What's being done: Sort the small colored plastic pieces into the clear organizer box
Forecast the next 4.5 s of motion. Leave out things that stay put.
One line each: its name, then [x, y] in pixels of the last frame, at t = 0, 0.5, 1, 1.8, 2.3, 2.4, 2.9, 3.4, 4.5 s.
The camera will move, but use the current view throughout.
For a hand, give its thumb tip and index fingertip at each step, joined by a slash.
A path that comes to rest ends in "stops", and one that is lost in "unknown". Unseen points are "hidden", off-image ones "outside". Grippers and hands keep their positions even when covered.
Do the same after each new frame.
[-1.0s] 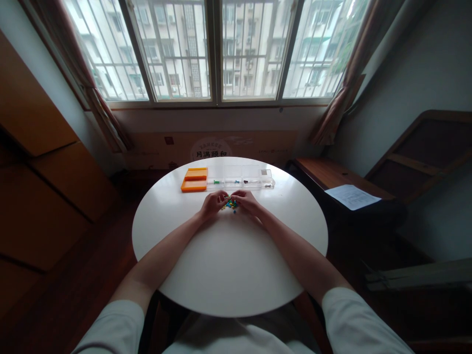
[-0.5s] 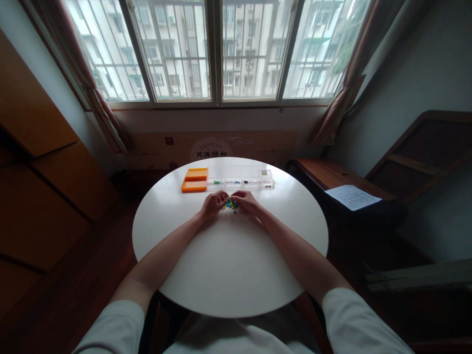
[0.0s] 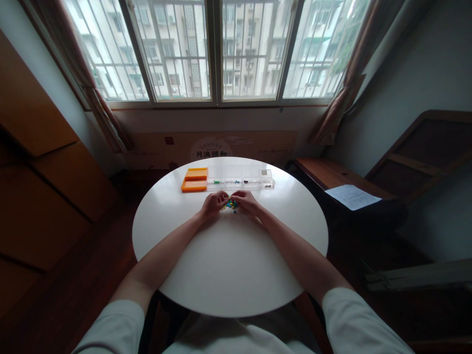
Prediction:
small plastic piece: hidden hidden hidden hidden hidden [230, 198] [231, 198] [259, 180] hidden
right hand: [231, 198]/[231, 198] [231, 197]/[231, 198] [231, 197]/[231, 198] [231, 197]/[231, 198] [231, 198]/[231, 198] [231, 197]/[231, 198] [232, 197]/[231, 198] [260, 178]/[261, 180] [239, 199]/[237, 199]

